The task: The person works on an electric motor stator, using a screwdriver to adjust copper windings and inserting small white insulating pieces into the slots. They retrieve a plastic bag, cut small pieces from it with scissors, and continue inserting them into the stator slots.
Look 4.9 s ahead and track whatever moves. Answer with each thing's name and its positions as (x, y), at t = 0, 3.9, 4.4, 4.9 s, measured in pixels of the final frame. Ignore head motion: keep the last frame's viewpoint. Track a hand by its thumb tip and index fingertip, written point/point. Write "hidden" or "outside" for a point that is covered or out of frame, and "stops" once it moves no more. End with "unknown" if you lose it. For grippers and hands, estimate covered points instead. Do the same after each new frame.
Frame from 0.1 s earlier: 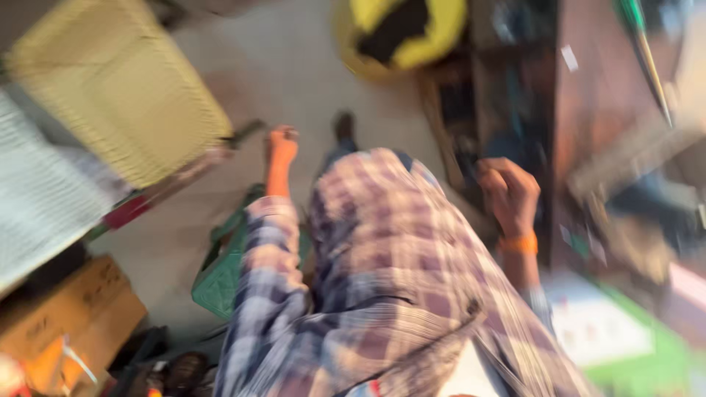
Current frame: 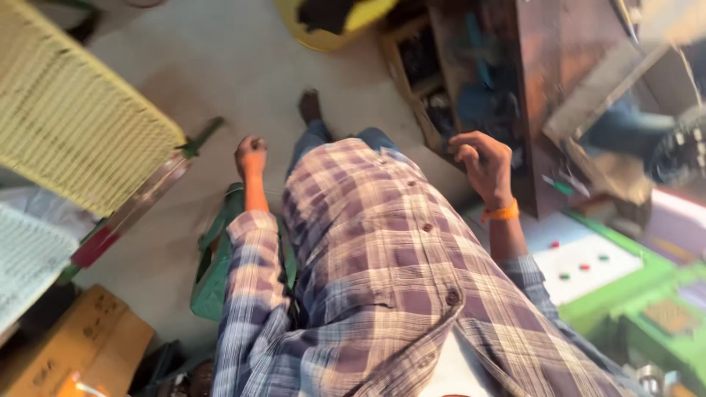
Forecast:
white plastic bag: hidden hidden outside (61, 86)
left hand: (264, 128)/(264, 128) (184, 187)/(182, 186) (162, 165)/(152, 162) (117, 133)/(108, 136)

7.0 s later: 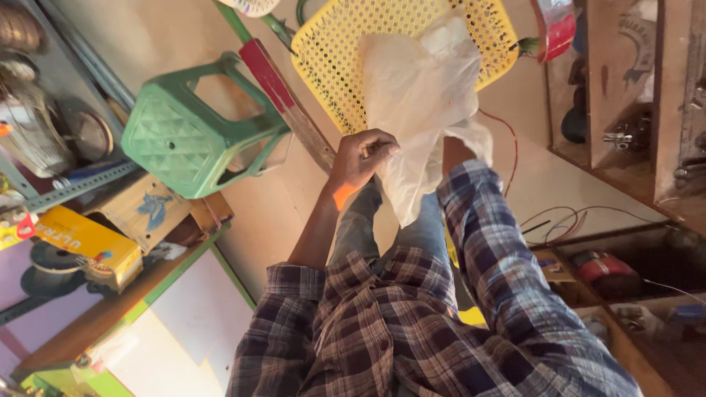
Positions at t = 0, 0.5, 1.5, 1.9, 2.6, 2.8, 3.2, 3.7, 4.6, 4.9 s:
white plastic bag: (419, 99) (434, 91) hidden hidden (419, 201) (419, 201) (419, 201) hidden hidden hidden
left hand: (396, 148)/(396, 147) (424, 141)/(424, 139) (305, 205)/(311, 187) (368, 389)/(360, 365) (436, 360)/(411, 350) (421, 384)/(396, 369) outside (385, 395)/outside outside outside
right hand: (436, 131)/(437, 127) (452, 122)/(452, 119) (361, 122)/(359, 119) (309, 381)/(312, 373) outside outside outside outside outside (317, 392)/outside

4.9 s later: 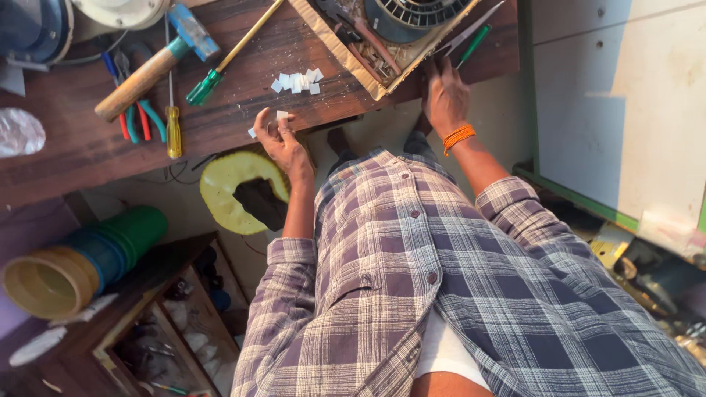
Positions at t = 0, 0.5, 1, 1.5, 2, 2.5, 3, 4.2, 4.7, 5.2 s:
single white insulating piece: (282, 115) (290, 91) (332, 89) (398, 48) (392, 52) (388, 46) (342, 46) (280, 117) (271, 129) (320, 108)
steel scissors: (463, 35) (440, 70) (458, 99) (416, 98) (415, 83) (413, 74) (382, 84) (235, 91) stops
small green screwdriver: (472, 47) (472, 47) (472, 47) (472, 47) (472, 47) (472, 47) (472, 47) (480, 69) (298, 45) outside
left hand: (282, 116)/(272, 108) (288, 96)/(289, 93) (328, 89)/(331, 79) (392, 44)/(397, 43) (384, 48)/(386, 48) (380, 40)/(382, 42) (335, 52)/(336, 45) (276, 126)/(274, 116) (267, 138)/(267, 132) (319, 113)/(318, 110)
right hand: (429, 91)/(425, 59) (416, 98)/(439, 74) (430, 135)/(430, 125) (414, 158)/(400, 131) (429, 143)/(411, 123) (434, 128)/(416, 115) (396, 128)/(388, 124) (475, 77)/(489, 58) (316, 77)/(318, 56) (325, 113)/(318, 101)

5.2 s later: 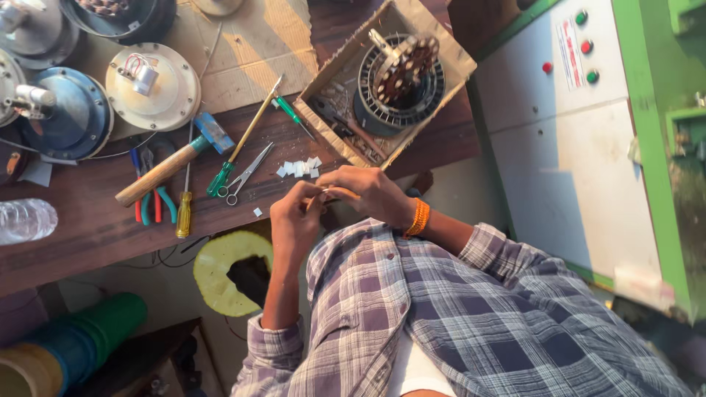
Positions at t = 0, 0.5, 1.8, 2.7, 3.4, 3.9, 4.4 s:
single white insulating piece: (324, 190) (423, 132) (418, 112) (406, 131) (412, 133) (425, 150) (428, 88)
left hand: (322, 195)/(321, 192) (413, 138)/(412, 138) (417, 117)/(415, 108) (404, 137)/(401, 136) (415, 137)/(409, 127) (431, 145)/(422, 141) (416, 100)/(410, 57)
right hand: (330, 194)/(324, 184) (429, 131)/(429, 122) (419, 110)/(418, 99) (412, 131)/(409, 124) (414, 132)/(412, 125) (430, 140)/(428, 142) (430, 87)/(438, 80)

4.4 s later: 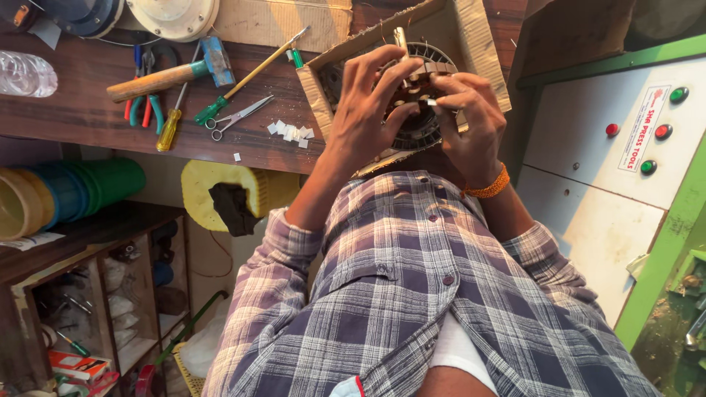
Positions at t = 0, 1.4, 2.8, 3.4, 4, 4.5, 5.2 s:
single white insulating piece: (431, 103) (444, 86) (441, 94) hidden hidden hidden hidden
motor stator with copper windings: (417, 82) (427, 86) (437, 88) (434, 83) (419, 134) stops
left hand: (414, 110)/(418, 65) (429, 98)/(426, 60) (435, 106)/(424, 84) (427, 105)/(420, 83) (424, 151)/(410, 110) (417, 145)/(402, 122) (418, 145)/(404, 126)
right hand: (435, 103)/(443, 100) (450, 89)/(452, 78) (447, 112)/(437, 95) (439, 108)/(440, 94) (421, 146)/(431, 114) (412, 140)/(427, 111) (421, 138)/(425, 120)

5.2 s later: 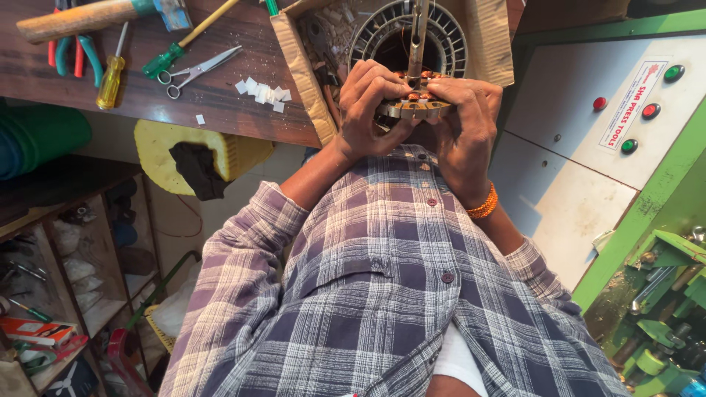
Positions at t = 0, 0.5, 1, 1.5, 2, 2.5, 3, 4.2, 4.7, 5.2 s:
small green screwdriver: (271, 8) (271, 8) (271, 8) (271, 8) outside (506, 105) (612, 89) (530, 46) (680, 23) (555, 36)
motor stator with copper windings: (416, 101) (422, 66) (438, 32) (438, 32) (438, 32) (438, 32) (442, 49) (454, 61) (469, 59) (457, 58)
left hand: (419, 113)/(404, 91) (417, 84)/(422, 49) (342, 58)/(326, 26) (231, 6)/(225, 14) outside (431, 101)/(434, 28) (429, 62)/(448, 26) (463, 81)/(463, 40) (475, 73)/(480, 29) (450, 74)/(459, 30)
right hand: (424, 106)/(431, 85) (446, 83)/(474, 38) (517, 77)/(528, 45) (560, 87)/(555, 77) (552, 119)/(540, 112) (478, 110)/(508, 66) (589, 109)/(599, 68) (484, 51)/(513, 40) (638, 31)/outside (519, 46)/(535, 17)

